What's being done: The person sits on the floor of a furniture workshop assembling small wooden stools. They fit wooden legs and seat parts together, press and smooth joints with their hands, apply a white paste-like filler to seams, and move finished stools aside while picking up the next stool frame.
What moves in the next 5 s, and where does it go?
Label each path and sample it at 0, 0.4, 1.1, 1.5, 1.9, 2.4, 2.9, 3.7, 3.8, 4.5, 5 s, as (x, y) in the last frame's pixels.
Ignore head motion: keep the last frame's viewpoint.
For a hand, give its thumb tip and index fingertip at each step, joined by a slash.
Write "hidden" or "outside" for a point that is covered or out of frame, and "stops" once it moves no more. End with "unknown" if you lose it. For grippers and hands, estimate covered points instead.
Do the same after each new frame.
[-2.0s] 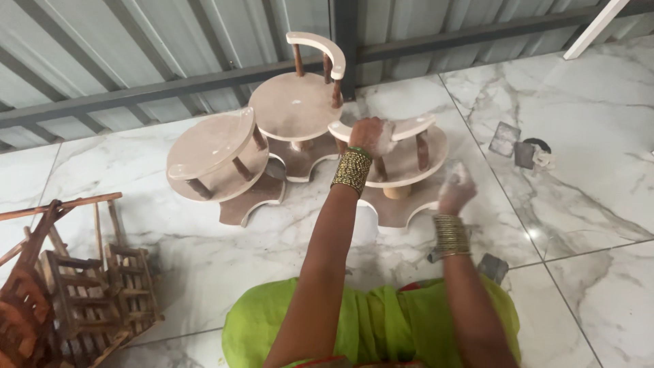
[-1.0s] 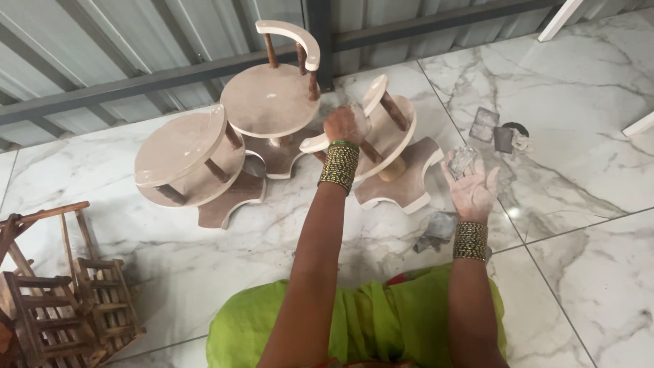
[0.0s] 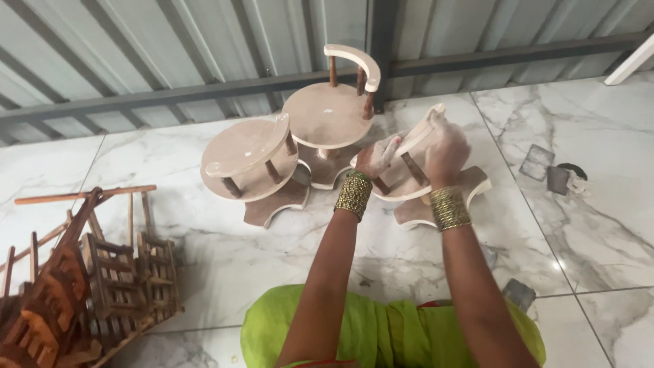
small round wooden stool with curved backrest: (417, 169) (428, 167) (407, 159) (410, 160) (431, 162) (462, 175) (464, 173) (465, 163) (467, 165) (447, 172) (422, 201)
small round wooden stool with curved backrest: (249, 159) (249, 159) (249, 159) (249, 159) (249, 159) (249, 159) (252, 161) (243, 172) (243, 169) (240, 167) (237, 166)
small folded grey sandpaper piece: (437, 123) (452, 144) (430, 197) (454, 211) (474, 222) (494, 220) hidden hidden hidden hidden hidden
left hand: (403, 138)/(407, 129) (422, 153)/(423, 149) (445, 153)/(449, 146) (460, 168)/(451, 161) (477, 180)/(468, 165) (455, 191)/(453, 162) (281, 150)/(276, 153) (238, 183)/(207, 196) (239, 183)/(222, 189) (205, 199)/(204, 202) (368, 210)/(368, 204)
right hand: (440, 129)/(437, 113) (454, 151)/(455, 134) (438, 194)/(441, 177) (398, 225)/(394, 217) (492, 209)/(479, 204) (490, 197)/(483, 203) (455, 193)/(467, 200) (482, 171)/(478, 177) (483, 173)/(480, 178) (479, 183)/(482, 184) (513, 204)/(514, 195)

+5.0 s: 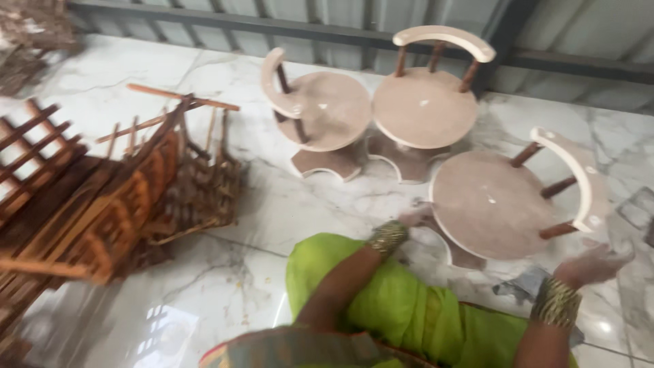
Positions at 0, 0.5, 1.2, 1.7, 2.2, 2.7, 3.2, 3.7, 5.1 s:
small round wooden stool with curved backrest: (493, 204) (490, 203) (492, 207) (488, 207) (488, 206) (486, 206) (486, 209) (490, 207) (608, 158)
left hand: (431, 195)/(431, 190) (454, 208)/(453, 200) (453, 207)/(452, 198) (444, 209)/(445, 202) (444, 215)/(444, 207) (443, 217)/(443, 208) (445, 219)/(444, 208) (443, 221)/(444, 210) (429, 222)/(435, 218)
right hand: (598, 240)/(604, 232) (475, 241)/(495, 210) (461, 234)/(468, 204) (476, 214)/(484, 187) (480, 210)/(502, 187) (503, 182)/(547, 194) (486, 186)/(534, 199) (489, 232)/(541, 241) (619, 183)/(622, 181)

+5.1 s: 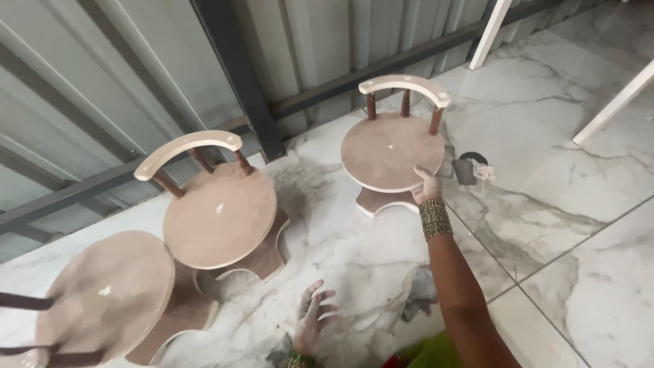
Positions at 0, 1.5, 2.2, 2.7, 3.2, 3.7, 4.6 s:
small round wooden stool with curved backrest: (220, 215) (220, 215) (228, 215) (311, 265) stops
bunch of grey sandpaper sheets: (464, 171) (517, 299) (517, 309) (518, 318) stops
left hand: (317, 295)/(322, 282) (279, 299)/(286, 284) (247, 282)/(242, 271) (281, 278)/(271, 267) (284, 280)/(271, 268) (285, 278)/(271, 269) (283, 278)/(267, 264)
right hand: (414, 160)/(416, 155) (512, 290)/(505, 271) (260, 217)/(269, 214) (384, 242)/(391, 243) (332, 249)/(328, 223) (321, 258)/(322, 229) (315, 262)/(311, 238)

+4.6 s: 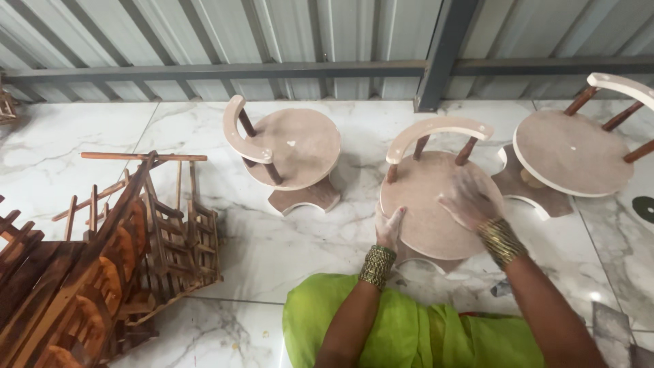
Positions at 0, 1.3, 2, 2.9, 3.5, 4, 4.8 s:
small round wooden stool with curved backrest: (439, 204) (440, 203) (444, 202) (627, 268) stops
small round wooden stool with curved backrest: (292, 148) (292, 148) (292, 148) (292, 148) (307, 151) (401, 179) (420, 193)
left hand: (404, 205)/(392, 189) (396, 198)/(390, 186) (399, 205)/(396, 190) (299, 155)/(299, 158) (315, 168)/(311, 165) (379, 195)/(383, 192) (389, 202)/(364, 177)
right hand: (432, 208)/(438, 187) (521, 164)/(524, 155) (506, 208)/(501, 202) (641, 231)/(633, 227) (610, 241)/(605, 237) (552, 233)/(551, 227) (433, 195)/(425, 188)

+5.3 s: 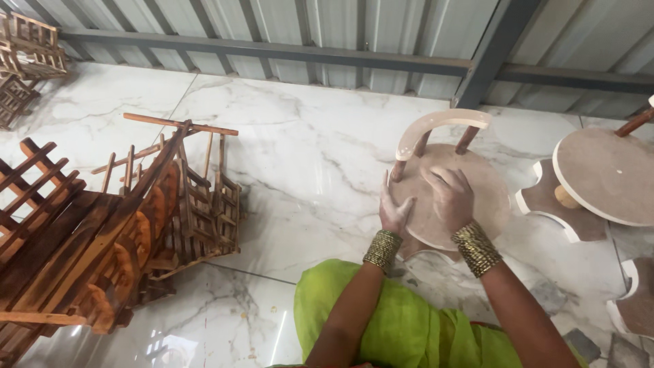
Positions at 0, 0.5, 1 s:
left hand: (414, 199)/(384, 171) (414, 193)/(394, 160) (385, 175)/(341, 161)
right hand: (436, 182)/(426, 171) (453, 128)/(455, 115) (487, 199)/(488, 196)

